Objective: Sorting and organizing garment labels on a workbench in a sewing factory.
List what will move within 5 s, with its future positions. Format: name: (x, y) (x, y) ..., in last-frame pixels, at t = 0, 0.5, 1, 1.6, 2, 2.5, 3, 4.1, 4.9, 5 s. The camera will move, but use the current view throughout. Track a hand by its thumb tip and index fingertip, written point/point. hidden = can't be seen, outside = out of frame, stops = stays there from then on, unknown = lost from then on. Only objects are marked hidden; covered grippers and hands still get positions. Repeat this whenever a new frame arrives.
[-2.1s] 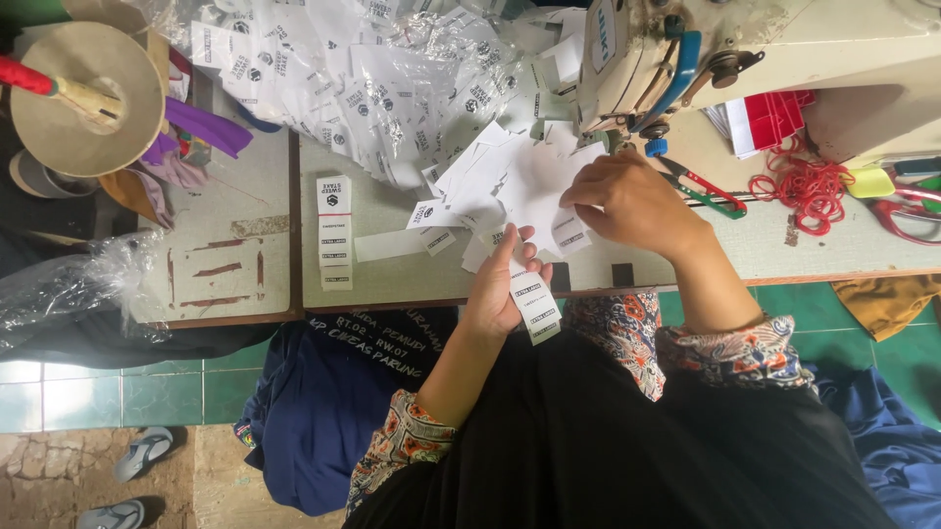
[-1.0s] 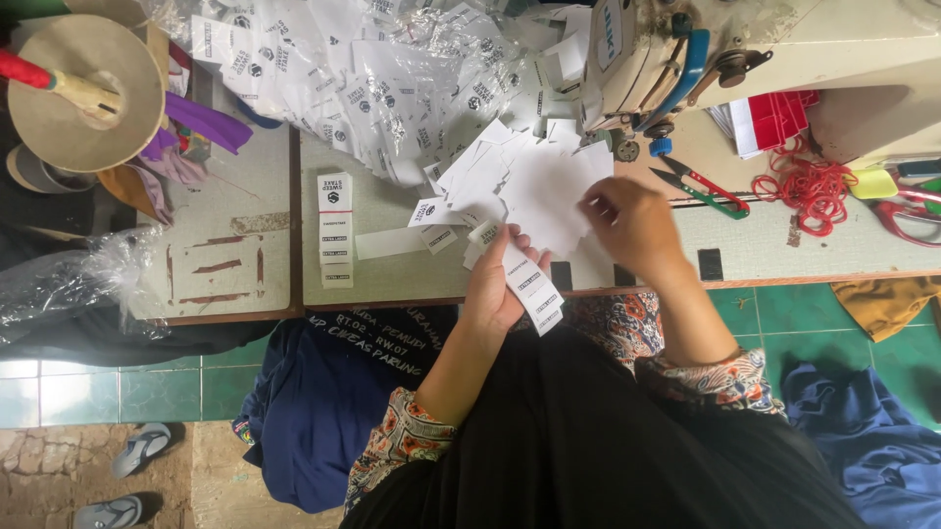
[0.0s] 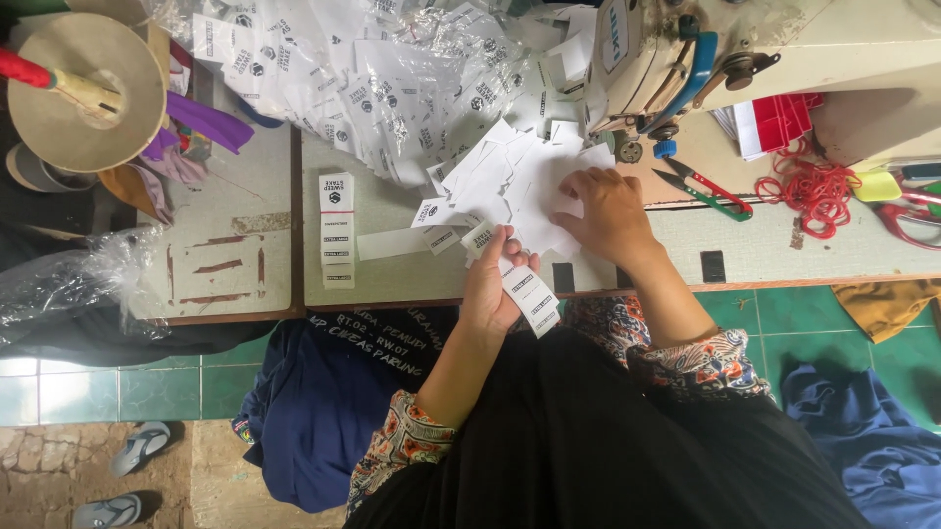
stack of white printed garment labels: (522, 288) (526, 284) (524, 276) (530, 295) (545, 290) (547, 302) (510, 283) (519, 276) (508, 277) (508, 276)
left hand: (501, 227)/(510, 232) (496, 222)/(513, 230) (481, 217)/(513, 221) (510, 223)/(530, 221) (516, 226)/(562, 242) (556, 247)/(569, 253) (486, 228)/(498, 233) (471, 226)/(516, 217) (469, 223)/(499, 232) (470, 223)/(499, 231)
right hand: (561, 215)/(566, 193) (573, 197)/(566, 194) (541, 226)/(529, 217) (517, 265)/(517, 266) (545, 210)/(527, 205) (551, 214)/(535, 215) (572, 218)/(561, 196) (528, 263)/(524, 264) (536, 206)/(547, 185) (536, 204)/(548, 188)

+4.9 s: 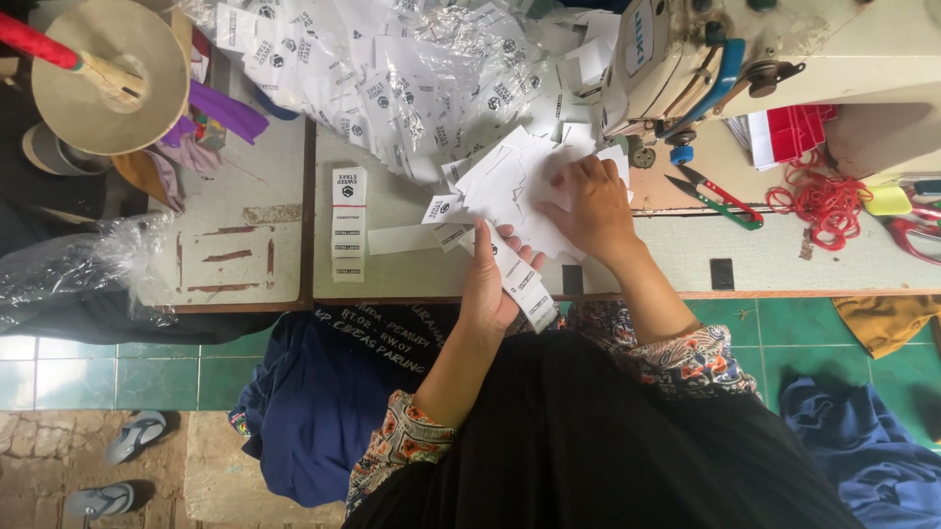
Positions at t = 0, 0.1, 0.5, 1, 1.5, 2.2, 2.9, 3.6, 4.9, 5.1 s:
stack of white printed garment labels: (518, 278) (518, 277) (526, 275) (522, 279) (531, 276) (551, 298) (544, 294) (534, 277) stops
single white garment label: hidden hidden hidden hidden hidden hidden (597, 175) (532, 250) hidden hidden
left hand: (481, 222)/(509, 232) (481, 222)/(509, 231) (496, 219)/(520, 222) (482, 226)/(520, 216) (499, 216)/(525, 218) (570, 256)/(569, 260) (535, 234)/(543, 242) (495, 213)/(535, 215) (518, 227)/(529, 224) (525, 230)/(534, 224)
right hand: (547, 207)/(559, 187) (547, 206)/(559, 190) (540, 211)/(538, 206) (508, 267)/(499, 260) (553, 293)/(541, 263) (545, 224)/(531, 225) (583, 187)/(596, 172) (548, 250)/(543, 253) (591, 187)/(581, 179) (584, 191)/(576, 183)

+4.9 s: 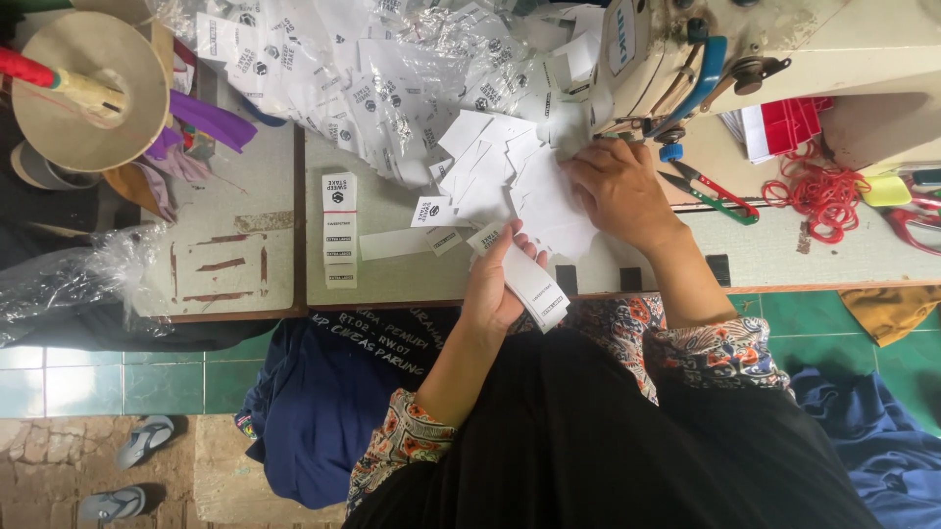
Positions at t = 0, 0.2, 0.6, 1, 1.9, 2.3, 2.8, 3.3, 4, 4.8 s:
stack of white printed garment labels: (528, 281) (531, 282) (530, 282) (521, 279) (510, 261) (514, 264) (516, 264) (524, 266) (513, 254) (516, 260)
left hand: (509, 228)/(521, 224) (516, 230)/(525, 224) (517, 233)/(528, 221) (492, 226)/(516, 218) (473, 213)/(492, 213) (466, 211)/(481, 201) (451, 207)/(473, 204) (460, 217)/(482, 213) (448, 217)/(474, 211) (444, 220)/(470, 213)
right hand: (581, 185)/(571, 178) (575, 190)/(567, 182) (579, 189)/(574, 180) (529, 250)/(532, 262) (517, 271)/(519, 230) (519, 266)/(513, 235) (522, 248)/(513, 230) (530, 243)/(513, 229) (525, 285)/(513, 247) (537, 247)/(526, 234)

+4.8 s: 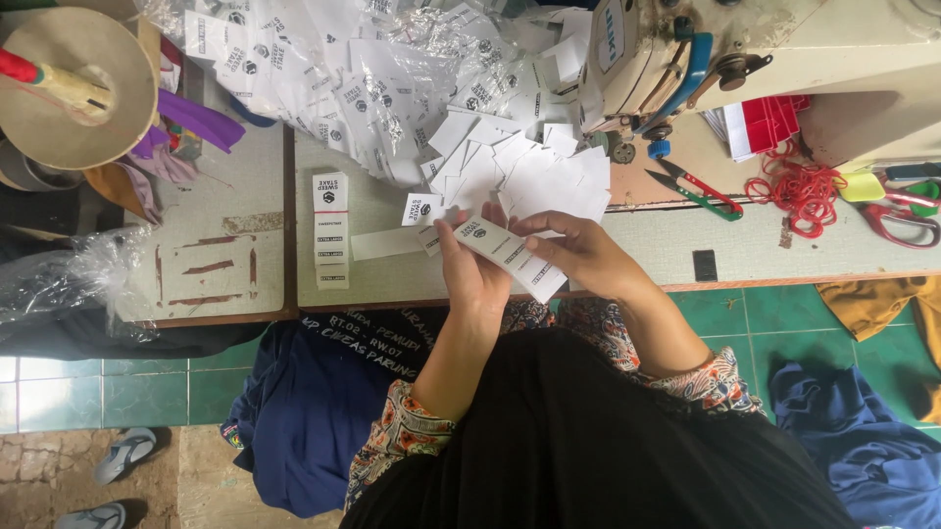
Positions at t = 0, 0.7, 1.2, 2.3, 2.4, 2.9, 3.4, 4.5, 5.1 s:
stack of white printed garment labels: (510, 259) (509, 256) (509, 273) (511, 258) (510, 259) (514, 271) (511, 276) (524, 292) (517, 281)
single white garment label: hidden hidden hidden hidden hidden hidden (547, 235) (522, 289) hidden
left hand: (437, 220)/(463, 213) (451, 211)/(479, 200) (482, 222)/(483, 222) (475, 215)/(506, 207) (477, 214)/(508, 206) (496, 222)/(500, 215) (470, 215)/(504, 218) (491, 220)/(514, 222) (484, 215)/(499, 225)
right hand: (531, 245)/(520, 233) (518, 265)/(515, 244) (576, 196)/(580, 179) (520, 271)/(521, 263) (518, 272)/(520, 263) (558, 193)/(541, 184) (543, 197)/(532, 198) (511, 272)/(506, 261) (533, 216)/(568, 175)

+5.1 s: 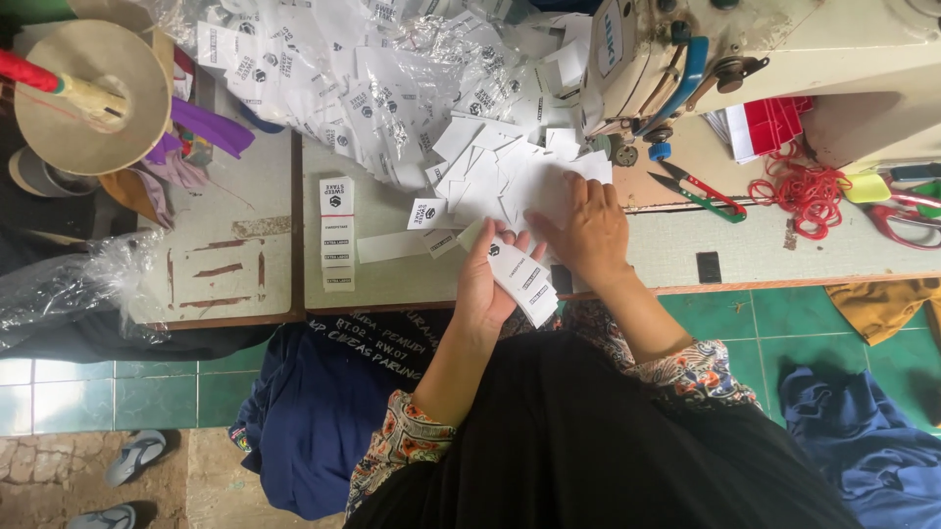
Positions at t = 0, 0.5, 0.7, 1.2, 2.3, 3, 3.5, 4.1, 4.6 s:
left hand: (488, 217)/(502, 227) (482, 217)/(505, 223) (481, 220)/(504, 216) (509, 225)/(510, 218) (495, 222)/(506, 217) (460, 224)/(507, 211) (480, 223)/(493, 222) stops
right hand: (536, 218)/(570, 177) (548, 218)/(544, 205) (545, 248)/(528, 244) (534, 263)/(529, 262) (564, 207)/(575, 192) (527, 260)/(520, 265) (565, 225)/(565, 216) (563, 237)/(566, 219) (568, 220)/(564, 213)

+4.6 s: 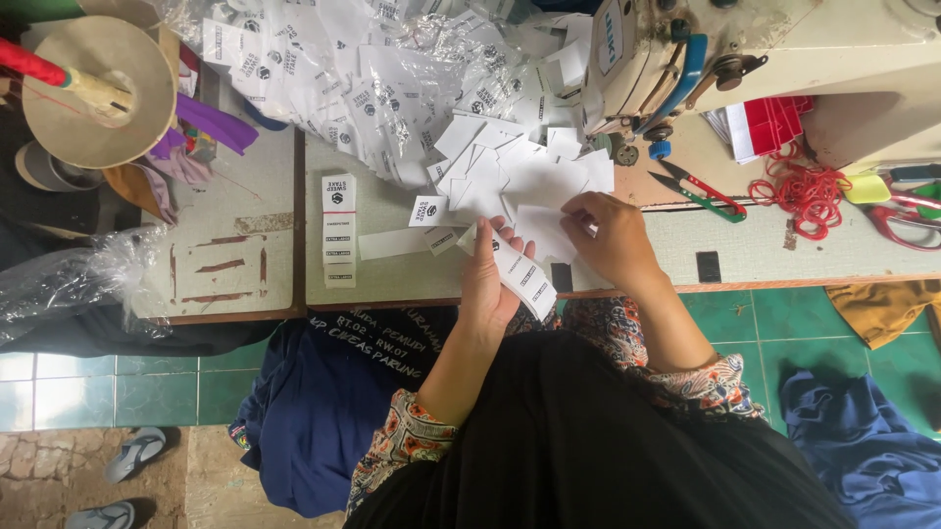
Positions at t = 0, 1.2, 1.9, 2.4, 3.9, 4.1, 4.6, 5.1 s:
stack of white printed garment labels: (519, 273) (547, 299) (537, 296) (531, 296) (529, 284) (534, 292) (538, 300) (537, 301)
single white garment label: hidden hidden hidden (585, 179) (524, 271) hidden hidden hidden
left hand: (481, 222)/(499, 222) (541, 239)/(544, 241) (519, 232)/(531, 240) (509, 227)/(522, 234) (487, 203)/(544, 207) (523, 223)/(548, 227) (544, 250)/(550, 253) (529, 236)/(537, 246)
right hand: (569, 219)/(565, 212) (517, 209)/(510, 218) (581, 184)/(582, 167) (607, 196)/(583, 188) (527, 242)/(512, 217) (528, 240)/(509, 213) (518, 203)/(507, 238) (574, 194)/(559, 182)

